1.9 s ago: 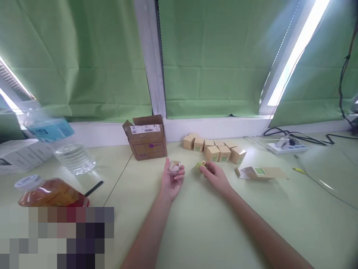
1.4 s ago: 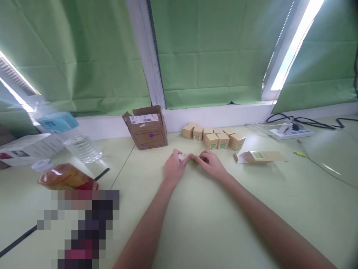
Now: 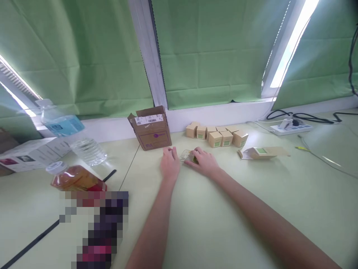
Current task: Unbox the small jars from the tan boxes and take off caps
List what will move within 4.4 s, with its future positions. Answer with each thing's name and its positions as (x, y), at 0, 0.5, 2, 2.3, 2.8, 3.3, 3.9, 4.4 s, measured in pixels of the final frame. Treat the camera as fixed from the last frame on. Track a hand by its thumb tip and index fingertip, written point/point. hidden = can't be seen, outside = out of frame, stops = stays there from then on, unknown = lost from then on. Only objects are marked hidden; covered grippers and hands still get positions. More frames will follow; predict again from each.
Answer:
green jar cap: (195, 158) (195, 160) (208, 156) stops
pale pink jar insert: (171, 151) (172, 159) stops
left hand: (174, 148)/(173, 150) (174, 157)/(173, 154) (206, 157)/(204, 159) (207, 157)/(204, 160) (208, 159)/(206, 162) (204, 160)/(207, 166) (203, 161)/(206, 162) (203, 160)/(206, 162)
right hand: (186, 161)/(190, 156) (192, 166)/(191, 153) (210, 153)/(206, 154) (209, 155)/(205, 154) (208, 156)/(203, 155) (208, 156)/(203, 158) (208, 156)/(204, 158) (205, 159)/(202, 154)

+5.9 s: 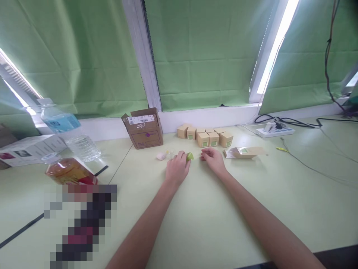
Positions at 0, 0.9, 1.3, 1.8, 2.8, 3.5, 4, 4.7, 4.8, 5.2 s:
green jar cap: (190, 156) (179, 159) (165, 156) stops
small tan box with green label: (203, 140) (203, 140) (203, 140) (203, 140) (198, 156) (189, 160) (203, 163) stops
left hand: (188, 161)/(188, 158) (172, 162)/(179, 155) (192, 160)/(194, 158) (174, 151)/(175, 154) (202, 163)/(190, 146) (198, 159)/(191, 157) (199, 163)/(197, 155) (201, 168)/(197, 155) (201, 169)/(197, 156) (198, 171)/(198, 156)
right hand: (202, 153)/(200, 151) (204, 153)/(200, 152) (203, 152)/(199, 152) (202, 153)/(197, 153) (202, 163)/(196, 146) (197, 162)/(194, 155) (203, 168)/(198, 156) (199, 169)/(195, 160) stops

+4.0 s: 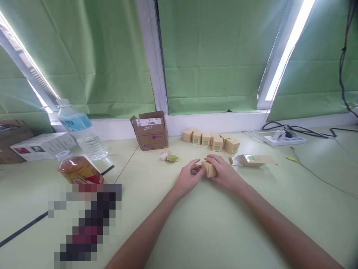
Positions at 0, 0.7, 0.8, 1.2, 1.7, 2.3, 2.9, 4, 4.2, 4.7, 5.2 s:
small tan box with green label: (209, 169) (207, 171) (207, 171) (207, 171) (210, 168) (207, 170) (207, 170) (239, 145) (221, 156) (209, 162) (215, 155)
green jar cap with pale insert: hidden hidden hidden hidden hidden hidden hidden (195, 166) (188, 162) stops
left hand: (206, 169)/(203, 160) (207, 174)/(203, 160) (207, 175)/(203, 161) (203, 177)/(204, 161) (200, 176)/(209, 171) (201, 168)/(204, 176) (202, 170)/(205, 168) (197, 163)/(194, 159) (206, 170)/(203, 158) (214, 172)/(207, 157) (209, 169)/(205, 156)
right hand: (209, 173)/(204, 161) (205, 174)/(201, 165) (205, 174)/(201, 165) (206, 174)/(201, 167) (207, 172)/(205, 162) (205, 171)/(203, 164) (206, 173)/(202, 163) (232, 148)/(241, 137) (223, 148)/(219, 146) (212, 154)/(208, 156) (215, 154)/(213, 152)

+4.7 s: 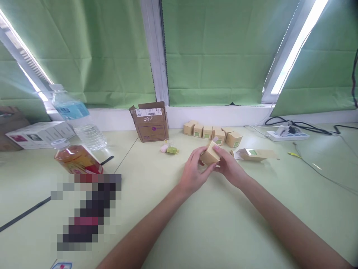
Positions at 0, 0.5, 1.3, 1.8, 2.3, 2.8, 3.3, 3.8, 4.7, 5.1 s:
small tan box with green label: (210, 155) (217, 148) (218, 149) (217, 154) (219, 152) (219, 150) (216, 149) (218, 152) (207, 151) (209, 147)
left hand: (215, 165)/(209, 150) (210, 163)/(207, 148) (210, 160)/(204, 151) (208, 161)/(206, 150) (211, 161)/(208, 148) (215, 160)/(206, 155) (206, 164)/(202, 157) (213, 163)/(208, 153) (215, 165)/(201, 145) (206, 164)/(203, 149)
right hand: (214, 147)/(209, 150) (217, 147)/(215, 145) (212, 154)/(210, 148) (207, 157)/(206, 151) (210, 155)/(208, 151) (214, 151)/(213, 150) (221, 144)/(213, 144) (216, 150)/(212, 150) (208, 154)/(208, 153) (207, 160)/(206, 156)

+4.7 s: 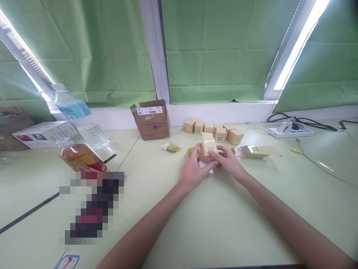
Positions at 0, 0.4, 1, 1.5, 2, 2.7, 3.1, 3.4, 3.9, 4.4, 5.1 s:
small tan box with green label: (208, 148) (210, 144) (202, 150) (211, 158) (208, 154) (250, 146) (244, 145) (244, 148) (247, 149) (284, 148) (287, 163)
flattened tan box: (257, 152) (257, 152) (257, 152) (257, 152) (257, 152) (257, 152) hidden hidden hidden (257, 146) (270, 147)
left hand: (216, 162)/(202, 142) (207, 161)/(205, 146) (212, 158)/(201, 145) (210, 164)/(202, 156) (209, 154)/(206, 153) (208, 162)/(208, 160) (208, 163)/(209, 160) (208, 164)/(209, 160) (208, 165)/(210, 162) (209, 162)/(212, 161) (196, 154)/(188, 142)
right hand: (209, 151)/(210, 151) (208, 157)/(207, 153) (214, 162)/(203, 149) (208, 164)/(205, 157) (209, 156)/(208, 159) (257, 148)/(259, 149) (250, 148)/(253, 151) (250, 146)/(254, 147) (245, 149)/(241, 145) (266, 145)/(262, 141) (192, 159)/(193, 146)

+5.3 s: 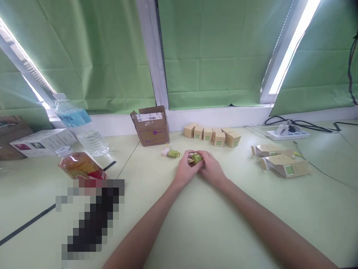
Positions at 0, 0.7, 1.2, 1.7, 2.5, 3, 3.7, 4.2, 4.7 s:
green jar cap with pale insert: (196, 158) (201, 160) (189, 155) (164, 146) (167, 147) (203, 160) (204, 163) stops
small clear jar: (196, 162) (204, 163) (203, 161) (200, 159) (182, 154) (170, 151) stops
left hand: (203, 162)/(197, 153) (198, 158)/(196, 161) (185, 149)/(183, 154) (158, 142)/(158, 148) (162, 143)/(162, 148) (201, 156)/(196, 160) (204, 161)/(204, 157) (203, 162)/(206, 161) (206, 164)/(205, 157)
right hand: (199, 165)/(195, 154) (196, 166)/(198, 157) (198, 163)/(201, 151) (198, 163)/(201, 155) (169, 164)/(175, 143) (202, 167)/(200, 160) (204, 168)/(202, 161) (204, 169)/(206, 167) (206, 168)/(206, 164)

